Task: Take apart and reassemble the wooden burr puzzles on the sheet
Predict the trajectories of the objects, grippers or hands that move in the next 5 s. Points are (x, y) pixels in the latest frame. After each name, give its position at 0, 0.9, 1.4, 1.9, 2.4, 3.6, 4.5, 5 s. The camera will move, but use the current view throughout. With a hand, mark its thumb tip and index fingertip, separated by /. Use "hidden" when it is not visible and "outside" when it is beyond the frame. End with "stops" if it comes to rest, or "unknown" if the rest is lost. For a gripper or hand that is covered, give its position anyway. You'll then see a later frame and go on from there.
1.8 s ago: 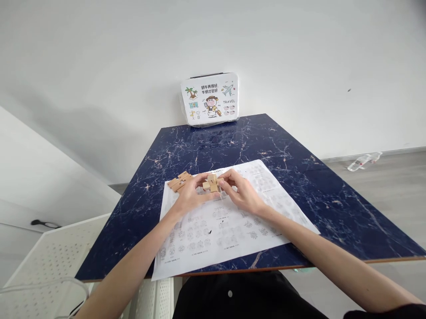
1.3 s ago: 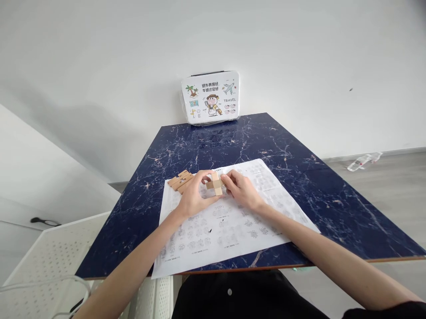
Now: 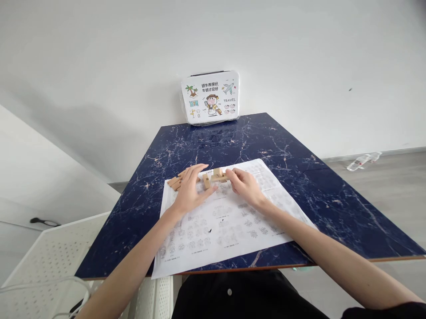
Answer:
small notched wooden block: (206, 182) (206, 182) (202, 182) (200, 182) (197, 184) stops
small notched wooden block: (218, 172) (209, 182) (208, 178) (206, 179) (203, 183) stops
small notched wooden block: (220, 178) (216, 181) (214, 181) (212, 182) stops
left hand: (216, 188)/(210, 168) (192, 164)/(196, 172) (213, 180)/(211, 175) (210, 179)/(209, 172) (219, 206)/(222, 209) (218, 201)/(221, 204) stops
right hand: (226, 169)/(236, 184) (219, 185)/(215, 181) (220, 187)/(217, 182) (220, 192)/(211, 182) (226, 197)/(224, 202) stops

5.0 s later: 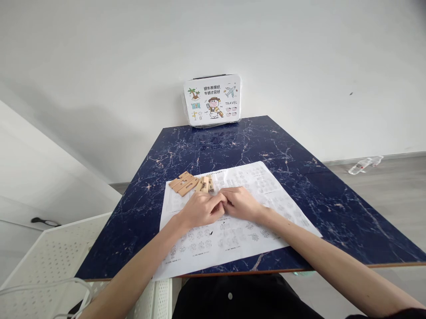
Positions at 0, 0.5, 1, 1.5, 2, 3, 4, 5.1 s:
flat slotted wooden plank: (178, 180) (178, 180) (178, 180) hidden hidden hidden (189, 175) (219, 179)
flat wooden plank with side notch: (184, 183) (184, 183) (184, 183) (184, 183) (189, 176) (187, 178) (191, 177) (202, 180)
flat wooden plank with keyhole slot: (189, 187) (189, 187) (189, 187) (189, 187) (194, 181) (192, 181) hidden (209, 184)
left hand: (220, 203)/(223, 206) (220, 203)/(222, 206) (219, 202)/(222, 205) (190, 172)/(188, 169) (197, 177)/(184, 172) (196, 175)/(181, 177) (196, 176)/(186, 174) (209, 173)/(216, 173)
right hand: (225, 201)/(225, 207) (225, 200)/(224, 207) (225, 200)/(225, 207) (225, 200)/(222, 207) (225, 200)/(222, 208) (225, 200)/(222, 208) (223, 202)/(217, 207) (217, 183)/(221, 192)

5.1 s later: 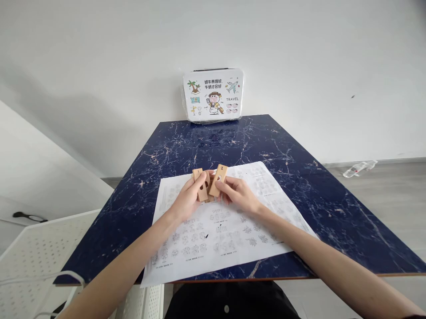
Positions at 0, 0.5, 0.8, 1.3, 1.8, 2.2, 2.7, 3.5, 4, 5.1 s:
flat slotted wooden plank: (218, 180) (218, 180) (217, 182) (216, 183) (220, 179) (226, 172) (230, 167) (216, 171) (220, 166) (211, 175)
flat wooden plank with side notch: (200, 184) (203, 183) (201, 182) (203, 194) (199, 186) (200, 184) (210, 181) (213, 181) (215, 178) (221, 173)
flat wooden plank with keyhole slot: (207, 187) (208, 190) (207, 189) (204, 247) stops
left hand: (207, 172)/(215, 173) (201, 169)/(213, 172) (201, 168)/(214, 170) (206, 173)/(215, 172) (200, 169)/(207, 172) (205, 171)/(212, 177) (214, 180)/(216, 186) (214, 181)/(217, 191) (217, 184)/(219, 190) (212, 181)/(221, 177)
right hand: (215, 183)/(219, 193) (217, 181)/(222, 194) (217, 184)/(216, 196) (216, 185)/(216, 196) (219, 180)/(220, 193) (226, 173)/(225, 183) (231, 167)/(229, 176) (223, 180)/(215, 167) (228, 170)/(219, 166) (217, 184)/(214, 192)

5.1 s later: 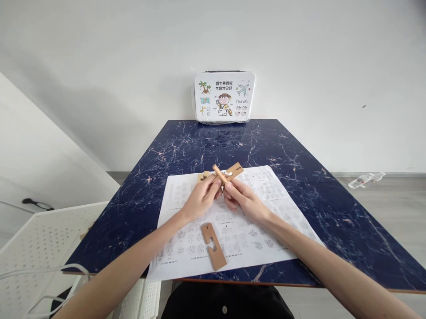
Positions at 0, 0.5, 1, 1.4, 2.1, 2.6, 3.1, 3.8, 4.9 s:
flat slotted wooden plank: (220, 175) (220, 175) (220, 175) (220, 175) (204, 165) (209, 169) (211, 169) (222, 190) (224, 190)
flat wooden plank with side notch: (230, 174) (228, 174) (228, 174) (228, 174) (209, 159) (215, 163) (217, 163) (238, 191) (239, 192)
flat wooden plank with keyhole slot: (214, 245) (214, 245) (214, 245) (214, 245) (214, 245) (214, 245) (212, 236) (231, 187) (231, 187)
left hand: (221, 180)/(229, 178) (222, 181)/(225, 188) (221, 181)/(226, 186) (221, 181)/(227, 182) (205, 166)/(206, 180) (209, 169)/(211, 181) (211, 172)/(211, 183) (225, 197)/(222, 197) (227, 199)/(224, 200)
right hand: (226, 184)/(222, 192) (226, 185)/(222, 193) (226, 185)/(220, 190) (226, 184)/(222, 191) (212, 228)/(214, 216) (220, 273)/(198, 225) (223, 263)/(202, 214) (229, 205)/(226, 174) (232, 204)/(223, 175)

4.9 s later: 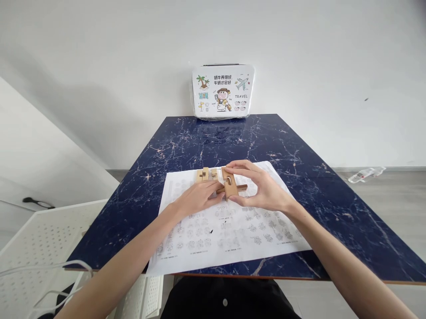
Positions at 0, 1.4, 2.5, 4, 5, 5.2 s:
flat slotted wooden plank: (223, 186) (231, 185) (234, 188) (227, 182) (223, 175) (243, 158)
flat wooden plank with side notch: (238, 188) (238, 189) (238, 191) (222, 183) (221, 174) (241, 159)
flat wooden plank with keyhole slot: (230, 183) (231, 192) (233, 196) (226, 186) (222, 179) (245, 156)
left hand: (226, 195)/(223, 196) (225, 194)/(223, 199) (227, 196)/(226, 202) (227, 187)/(231, 195) (217, 173)/(216, 183) (203, 164)/(204, 176)
right hand: (231, 200)/(222, 172) (233, 207)/(226, 179) (230, 209)/(222, 185) (234, 179)/(240, 193) (232, 179)/(235, 190) (248, 161)/(248, 171)

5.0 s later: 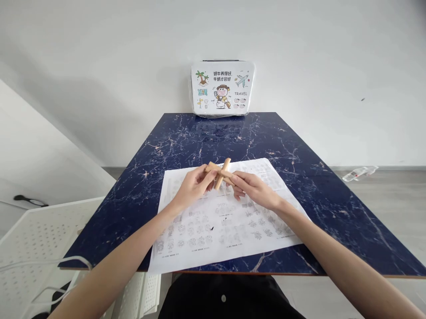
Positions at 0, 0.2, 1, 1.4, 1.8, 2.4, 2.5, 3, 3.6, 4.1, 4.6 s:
flat slotted wooden plank: (223, 173) (243, 155) (271, 161) stops
flat wooden plank with side notch: (220, 172) (241, 157) (276, 161) stops
flat wooden plank with keyhole slot: (222, 176) (245, 153) (271, 163) stops
small notched wooden block: (198, 174) (198, 174) (198, 174) (197, 172) (196, 175) (198, 176) (196, 176) (193, 169) (208, 171) (191, 173) (194, 175)
small notched wooden block: (214, 174) (214, 174) (214, 174) (214, 174) (214, 174) (216, 178) (218, 178) (213, 176) (221, 165) stops
left hand: (217, 171)/(216, 180) (203, 161)/(203, 174) (193, 157)/(193, 166) (206, 173)/(205, 165) (208, 187)/(204, 165) (206, 189)/(203, 170) (204, 189)/(201, 170) (199, 181)/(196, 163) (210, 187)/(208, 161) (194, 181)/(193, 163) (210, 189)/(209, 168)
right hand: (232, 176)/(234, 188) (247, 158)/(247, 169) (225, 180)/(229, 189) (225, 181)/(228, 190) (225, 182)/(226, 190) (219, 189)/(215, 182) (219, 188)/(217, 183) (221, 180)/(219, 176) (228, 173)/(222, 172) stops

